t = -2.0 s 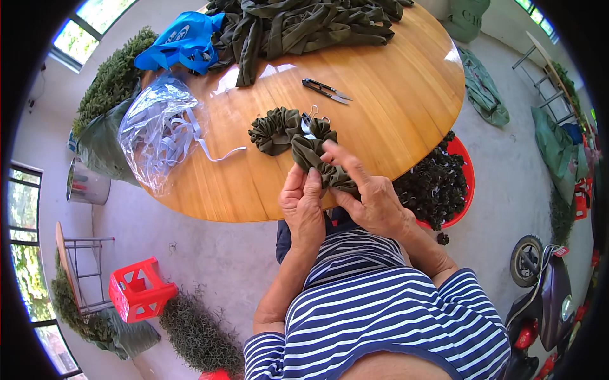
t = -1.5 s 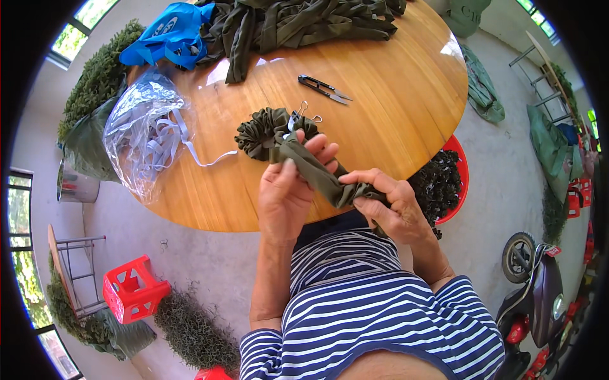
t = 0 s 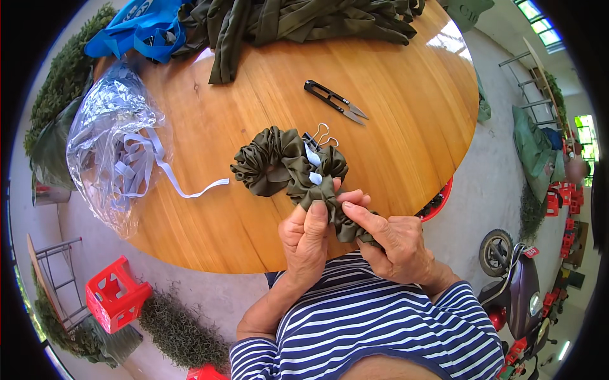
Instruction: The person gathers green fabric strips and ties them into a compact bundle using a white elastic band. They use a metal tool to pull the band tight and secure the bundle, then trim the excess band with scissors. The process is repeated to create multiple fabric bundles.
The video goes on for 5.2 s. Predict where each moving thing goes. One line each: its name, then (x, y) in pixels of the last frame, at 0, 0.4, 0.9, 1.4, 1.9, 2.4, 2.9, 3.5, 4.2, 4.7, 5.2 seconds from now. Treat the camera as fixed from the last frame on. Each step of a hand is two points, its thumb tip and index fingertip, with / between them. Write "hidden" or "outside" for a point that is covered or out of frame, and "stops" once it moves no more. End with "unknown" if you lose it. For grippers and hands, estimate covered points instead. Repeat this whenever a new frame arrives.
olive green fabric scrunchie: (341, 217) (352, 226) (356, 218) (349, 212) (342, 227) (317, 210) (321, 156) (310, 143) (312, 149) (295, 173) (267, 196)
thin metal threading rod: hidden hidden hidden (303, 173) (285, 159) (347, 102) (370, 57) (370, 39) (375, 55) (359, 71) (289, 80)
white elastic band: (313, 163) (313, 163) (313, 163) (313, 163) (313, 163) (313, 163) (313, 163) (313, 163) (313, 163) (315, 153) (273, 133)
left hand: (316, 205)/(337, 182) (324, 201)/(348, 183) (342, 211)/(351, 179) (317, 191)/(337, 175) (306, 190)/(327, 183) (317, 185)/(334, 187) (304, 202)/(308, 191) (297, 170)/(293, 158) (310, 165)/(300, 166) (299, 173)/(295, 166) (275, 147)/(278, 153)
right hand: (363, 239)/(350, 206) (360, 244)/(358, 215) (361, 233)/(364, 210) (362, 235)/(371, 203) (370, 212)/(367, 206) (355, 59)/(350, 83) (384, 22)/(376, 35) (360, 29)/(352, 55) (391, 15)/(375, 40) (400, 11)/(389, 29) (299, 114)/(292, 103)

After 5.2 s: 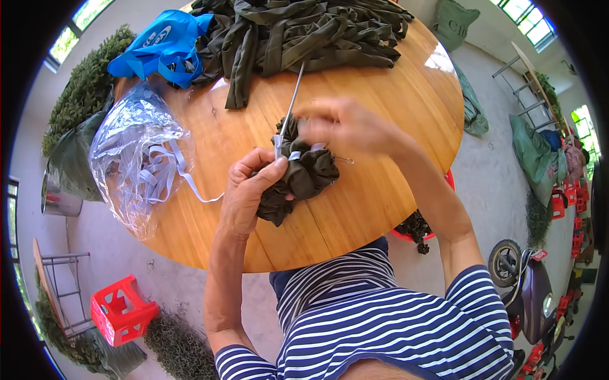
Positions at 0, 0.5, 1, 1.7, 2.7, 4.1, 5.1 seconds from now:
olive green fabric scrunchie: (276, 198) (272, 218) (261, 228) (277, 218) (242, 210) (241, 259) (270, 251)
olive green fabric scrunchie: (316, 169) (335, 150) (361, 160) hidden (306, 202) (354, 184) (332, 195)
olive green fabric scrunchie: (290, 131) (324, 121) (341, 127) (315, 155) stops
thin metal threading rod: (292, 103) (298, 133) (293, 143) (305, 122) (406, 102) (286, 152) (297, 143)
black thread snips: (334, 116) (334, 116) (334, 116) (334, 116) (334, 116) hidden (438, 160)
white elastic band: (281, 147) (307, 177) (314, 184) hidden (298, 153) (292, 202) (273, 213)
left hand: (282, 157)/(285, 163) (284, 203)/(279, 199) (264, 214)/(269, 204) (289, 210)/(285, 187) (236, 218)/(232, 204) (260, 236)/(266, 225) (267, 215)/(271, 223)
right hand: (301, 129)/(296, 122) (343, 149)/(331, 140) (370, 151)/(356, 147) (301, 185)/(290, 174) (351, 119)/(355, 117) (331, 170)/(338, 165) (436, 166)/(446, 153)

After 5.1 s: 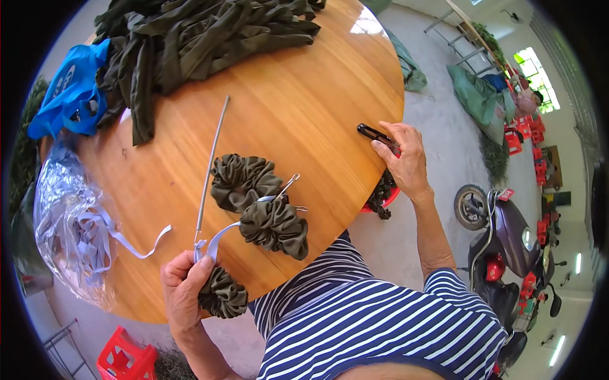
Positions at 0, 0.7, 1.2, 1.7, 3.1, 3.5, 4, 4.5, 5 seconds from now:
olive green fabric scrunchie: (222, 293) (240, 289) (239, 287) (242, 287) (242, 304) (247, 301) (266, 280) (257, 275) (249, 297)
thin metal threading rod: (212, 164) (210, 169) (207, 172) (207, 172) (195, 180) (192, 182) (194, 172) (170, 122) (170, 122)
black thread snips: (380, 139) (280, 91) (280, 132) (343, 210) (255, 249) (299, 164) (258, 130) stops
white elastic band: (215, 241) (221, 239) (221, 237) (222, 241) (230, 247) (225, 252) (232, 245) (243, 238) (245, 253)
left hand: (204, 257)/(212, 261) (217, 255)/(227, 256) (220, 254)/(231, 255) (221, 257)/(228, 245) (232, 265)/(243, 240) (233, 263)/(239, 237) (246, 252)/(237, 220) (250, 260)/(246, 236) (237, 266)/(248, 266)
right hand: (379, 142)/(388, 126) (282, 85)/(263, 79) (281, 133)/(288, 125) (344, 220)/(315, 204) (256, 248)/(263, 268) (291, 154)/(283, 167) (258, 241)/(251, 234) (251, 226)/(255, 223) (228, 226)/(216, 228)

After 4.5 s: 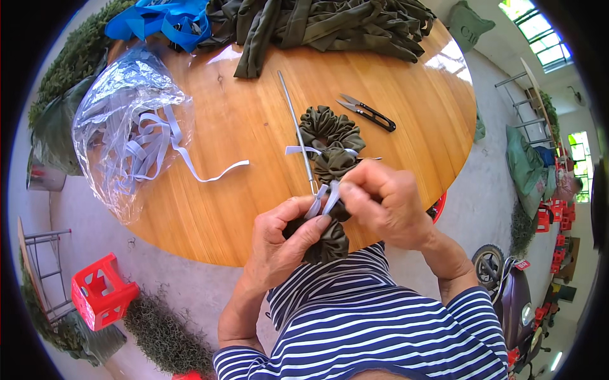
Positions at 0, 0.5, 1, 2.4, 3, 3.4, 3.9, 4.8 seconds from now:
olive green fabric scrunchie: (322, 239) (307, 258) (286, 254) (326, 229) (334, 257) (324, 255) (325, 247) (342, 233)
white elastic band: (325, 199) (323, 212) (298, 216) (322, 193) (321, 214) (323, 215) (333, 204) (335, 219)
left hand: (323, 221)/(325, 199) (312, 222)/(318, 227) (281, 217)/(292, 212) (312, 211)/(313, 203) (320, 219)/(315, 212) (314, 223)/(317, 213) (319, 216)/(316, 199) (332, 228)/(330, 223)
right hand: (343, 188)/(345, 188) (325, 179)/(314, 175) (312, 218)/(313, 218) (323, 184)/(326, 180) (329, 203)/(323, 203) (326, 218)/(316, 214) (333, 208)/(326, 191) (342, 225)/(343, 218)

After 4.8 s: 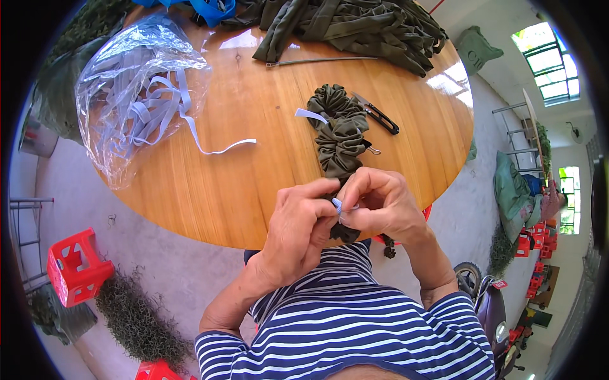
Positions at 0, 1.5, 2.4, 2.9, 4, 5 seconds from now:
olive green fabric scrunchie: (343, 220) (396, 237) hidden hidden hidden hidden
olive green fabric scrunchie: (340, 144) (340, 144) (337, 161) (315, 169) (290, 207) (286, 213)
olive green fabric scrunchie: (335, 107) (335, 107) (335, 107) (344, 125) (341, 155) (348, 158)
black binder clip: (368, 146) (368, 146) (368, 146) (343, 165) (350, 197) (356, 199)
white elastic band: (338, 206) (395, 235) hidden hidden hidden hidden
left hand: (333, 215)/(332, 209) (379, 238)/(380, 232) (322, 118)/(323, 136) (318, 125)/(320, 132) (311, 193)/(310, 190) (293, 211)/(284, 203)
right hand: (344, 213)/(346, 206) (413, 229)/(413, 228) (332, 188)/(345, 145) (331, 172)/(340, 131) (348, 180)/(345, 175) (353, 181)/(348, 178)

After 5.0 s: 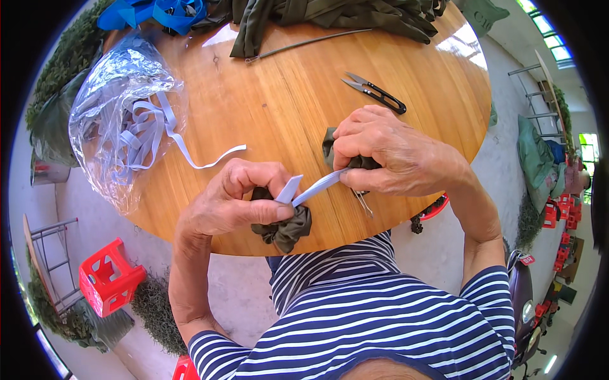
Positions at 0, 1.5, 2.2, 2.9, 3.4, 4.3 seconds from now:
olive green fabric scrunchie: (283, 221) (328, 250) (313, 254) (312, 260) (310, 262) (305, 267)
black thread snips: (375, 93) (403, 97) (354, 222) (345, 221) (350, 226) (342, 229)
left hand: (289, 220)/(279, 212) (322, 216)/(321, 218) (321, 212)/(329, 192) (322, 221)/(331, 194) (321, 223)/(331, 197) (318, 230)/(333, 203)
right hand: (354, 177)/(350, 173) (417, 119)/(403, 104) (365, 222)/(357, 242) (354, 219)/(354, 243) (356, 220)/(356, 249) (353, 214)/(347, 253)

